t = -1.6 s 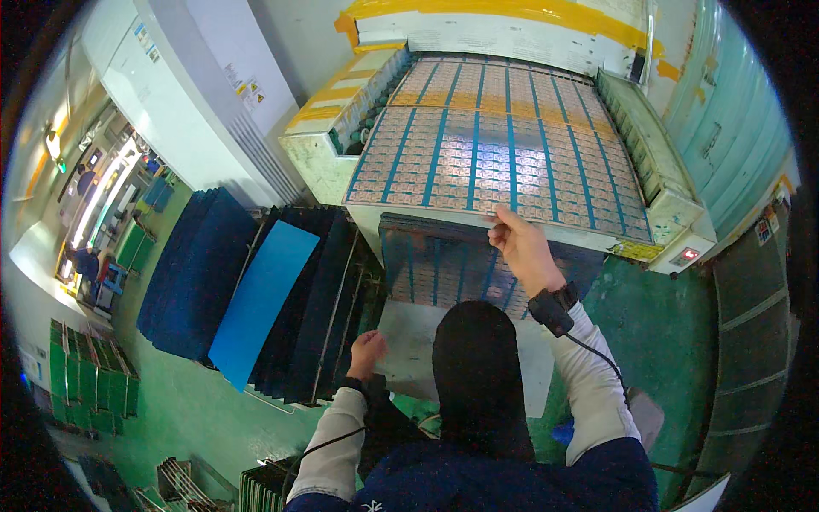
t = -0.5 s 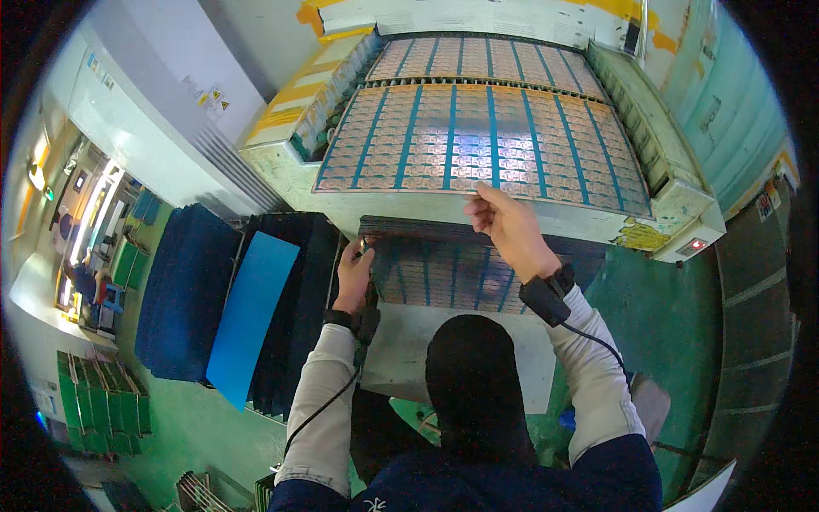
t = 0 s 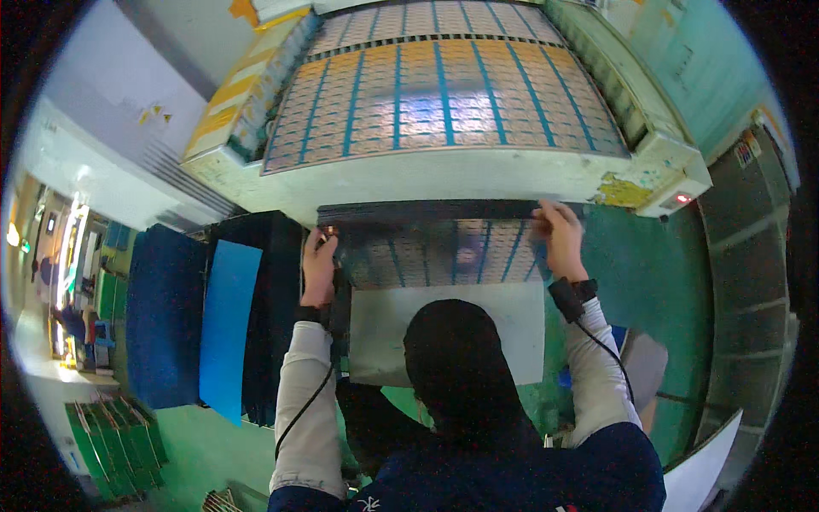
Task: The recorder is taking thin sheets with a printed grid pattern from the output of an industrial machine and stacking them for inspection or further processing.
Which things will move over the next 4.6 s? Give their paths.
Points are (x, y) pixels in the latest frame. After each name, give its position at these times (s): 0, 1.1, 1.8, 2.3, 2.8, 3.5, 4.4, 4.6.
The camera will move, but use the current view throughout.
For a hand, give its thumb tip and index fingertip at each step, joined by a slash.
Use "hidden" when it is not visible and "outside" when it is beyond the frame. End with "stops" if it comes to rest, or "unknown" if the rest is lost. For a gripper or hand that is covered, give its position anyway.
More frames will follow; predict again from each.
copper panel with blue grid: (438, 251) (447, 264) (444, 276) (413, 276) (403, 126) (391, 151) (392, 111) (379, 94)
left hand: (332, 239)/(329, 228) (325, 258)/(312, 245) (344, 269)/(339, 258) (377, 348)/(382, 347) (356, 373)/(359, 371) (359, 366)/(362, 370) (353, 370)/(360, 374) (368, 372)/(363, 371)
right hand: (546, 207)/(542, 204) (572, 252)/(584, 232) (574, 266)/(585, 264) (493, 264)/(496, 258) (504, 186)/(493, 185) (455, 177)/(444, 185) (416, 144)/(406, 158) (428, 191)/(431, 185)

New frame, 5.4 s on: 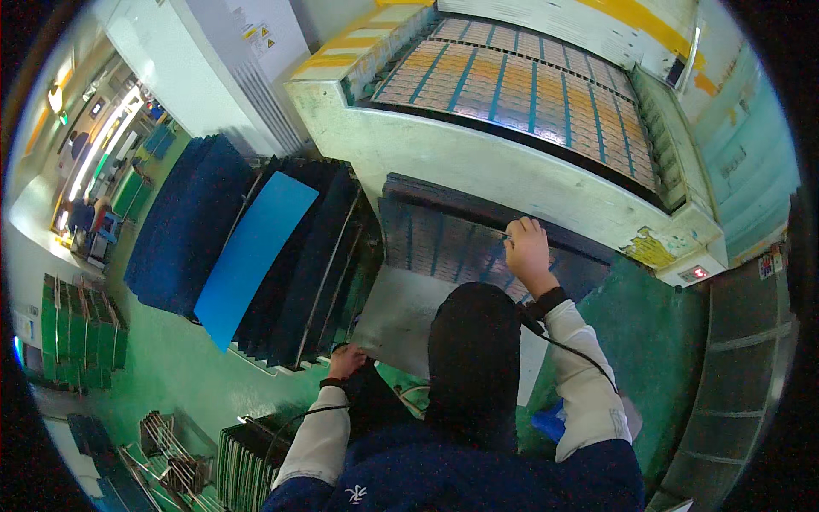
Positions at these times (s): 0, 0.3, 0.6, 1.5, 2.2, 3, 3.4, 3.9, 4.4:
copper panel with blue grid: (471, 253) (466, 252) (454, 264) (467, 126) (477, 148) (490, 130) (500, 130) (506, 142) (499, 44)
left hand: (358, 349)/(361, 350) (362, 346)/(364, 346) (370, 306)/(373, 309) (361, 346)/(363, 347) (362, 345)/(363, 347) (359, 347)/(359, 349) (363, 352)/(359, 348) (358, 344)/(359, 346) (361, 340)/(365, 343)
right hand: (510, 243)/(512, 233) (514, 242)/(516, 238) (504, 264)/(510, 261) (536, 210)/(533, 200) (545, 203)/(533, 202) (536, 174)/(528, 179) (537, 174)/(528, 178) (532, 179)/(520, 183) (512, 252)/(513, 241)

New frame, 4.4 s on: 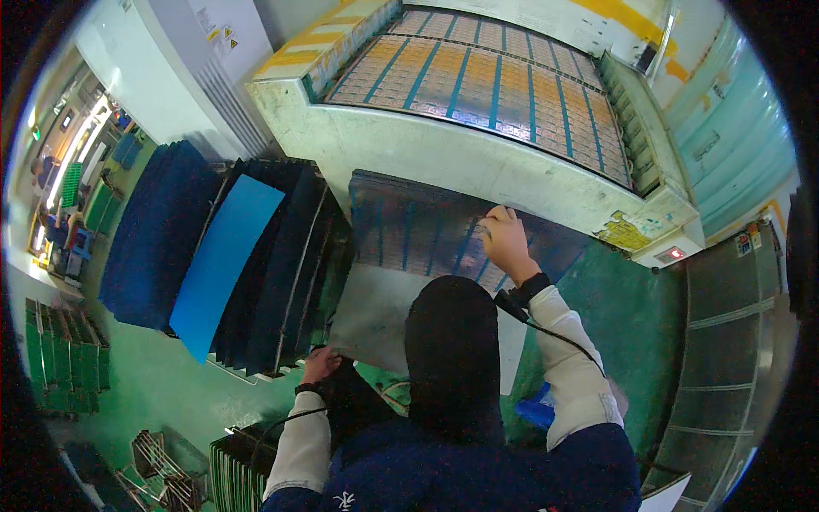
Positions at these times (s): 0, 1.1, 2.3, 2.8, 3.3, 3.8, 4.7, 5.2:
copper panel with blue grid: (450, 238) (464, 248) (457, 109) (478, 109) (479, 99) (491, 83) (505, 25) (505, 25)
copper panel with blue grid: hidden hidden (441, 227) (441, 227) (441, 227) (441, 227) (461, 247) (451, 245)
left hand: (327, 348)/(331, 350) (335, 358)/(331, 354) (336, 359)/(337, 356) (329, 352)/(332, 354) (334, 364)/(329, 360) (325, 352)/(330, 357) (319, 350)/(324, 354) (321, 362)/(318, 354)
right hand: (483, 234)/(483, 223) (573, 264)/(586, 255) (560, 191)/(555, 184) (545, 170)/(535, 165) (518, 147)/(506, 155) (508, 120)/(493, 133) (586, 254)/(589, 248) (576, 257)/(584, 257)

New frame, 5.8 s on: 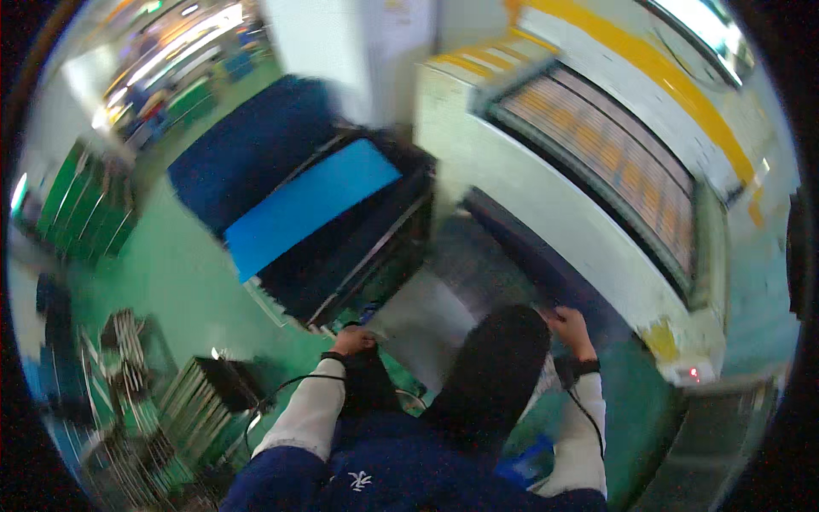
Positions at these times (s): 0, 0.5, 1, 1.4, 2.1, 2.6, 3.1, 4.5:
copper panel with blue grid: (486, 275) (586, 189) (593, 194) (610, 201) (600, 179) (605, 188) (630, 134) (630, 134)
copper panel with blue grid: hidden (525, 278) (525, 278) (525, 278) (525, 278) (525, 278) (525, 278) (489, 282)
left hand: (372, 343)/(373, 336) (376, 341)/(374, 338) (379, 341)/(375, 339) (373, 338)/(370, 334) (362, 339)/(361, 333) (365, 339)/(361, 335) (369, 342)/(366, 338) (353, 341)/(352, 331)
right hand: (551, 316)/(557, 316) (627, 291)/(628, 283) (630, 274)/(622, 271) (625, 260)/(615, 261) (610, 229)/(598, 231) (607, 232)/(595, 233) (625, 310)/(618, 310) (546, 330)/(551, 325)

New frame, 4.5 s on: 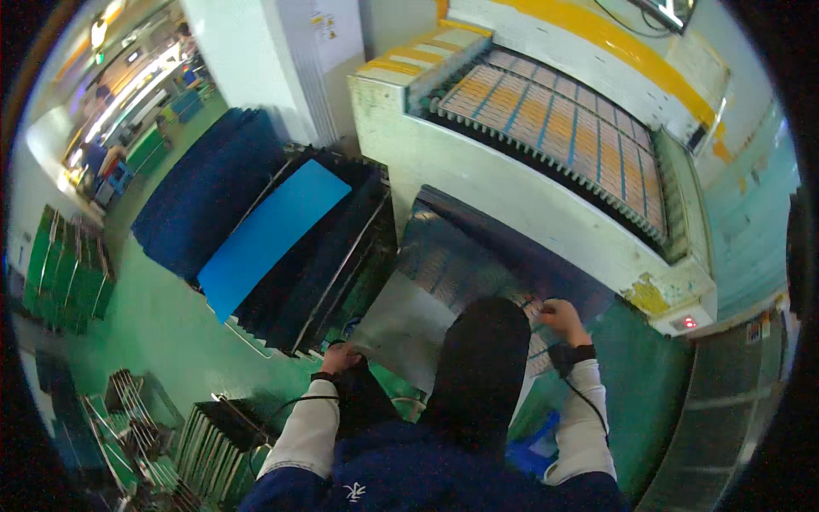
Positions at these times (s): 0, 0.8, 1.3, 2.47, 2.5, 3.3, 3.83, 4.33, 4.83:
copper panel with blue grid: (476, 279) (583, 171) (568, 193) (576, 172) (575, 170) (559, 149) stops
copper panel with blue grid: hidden (509, 262) (509, 262) (509, 262) (509, 262) (509, 262) (485, 258) (488, 264) (482, 276)
left hand: (357, 356)/(355, 346) (366, 351)/(364, 346) (367, 339)/(369, 345) (362, 340)/(367, 346) (361, 339)/(366, 345) (366, 359)/(364, 352) (377, 350)/(379, 348) (373, 352)/(375, 350) (369, 349)/(369, 347)
right hand: (540, 316)/(544, 310) (598, 253)/(600, 246) (579, 255)/(572, 254) (565, 218)/(549, 225) (566, 217)/(549, 223) (550, 209)/(540, 212) (545, 282)/(549, 256) (542, 280)/(546, 261) (529, 290)/(534, 286)

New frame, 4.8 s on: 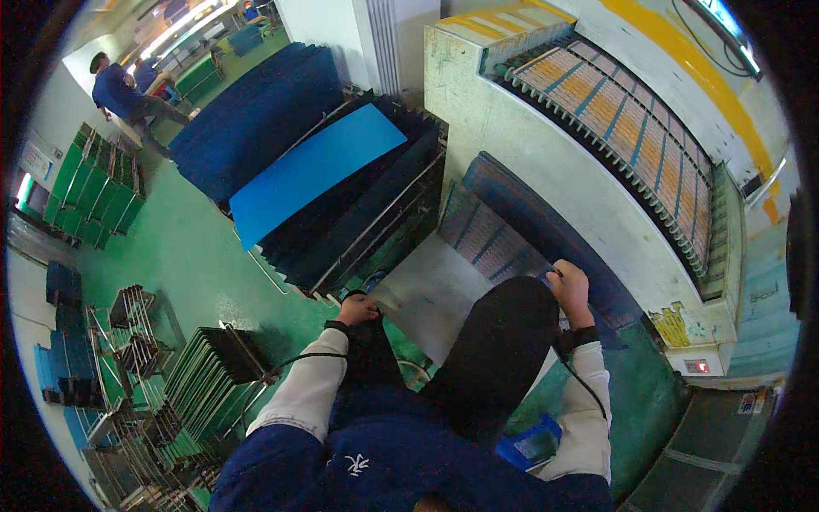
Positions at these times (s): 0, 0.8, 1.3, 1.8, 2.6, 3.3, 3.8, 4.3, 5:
copper panel with blue grid: (507, 251) (682, 112) (644, 201) (628, 174) (622, 153) (645, 153) stops
copper panel with blue grid: hidden (557, 260) (557, 260) (557, 260) (557, 260) (557, 260) (555, 268) (535, 264) (506, 243)
left hand: (372, 305)/(373, 303) (383, 311)/(384, 305) (378, 302)/(379, 301) (374, 307)/(374, 304) (366, 300)/(367, 304) (373, 313)/(369, 308) (365, 302)/(365, 302) (371, 313)/(372, 306) (391, 296)/(389, 300)
right hand: (549, 276)/(555, 272) (701, 224)/(701, 204) (605, 221)/(600, 224) (618, 219)/(613, 223) (617, 203)/(613, 208) (618, 254)/(613, 252) (617, 330)/(625, 326) (605, 333)/(609, 338) (567, 291)/(569, 290)

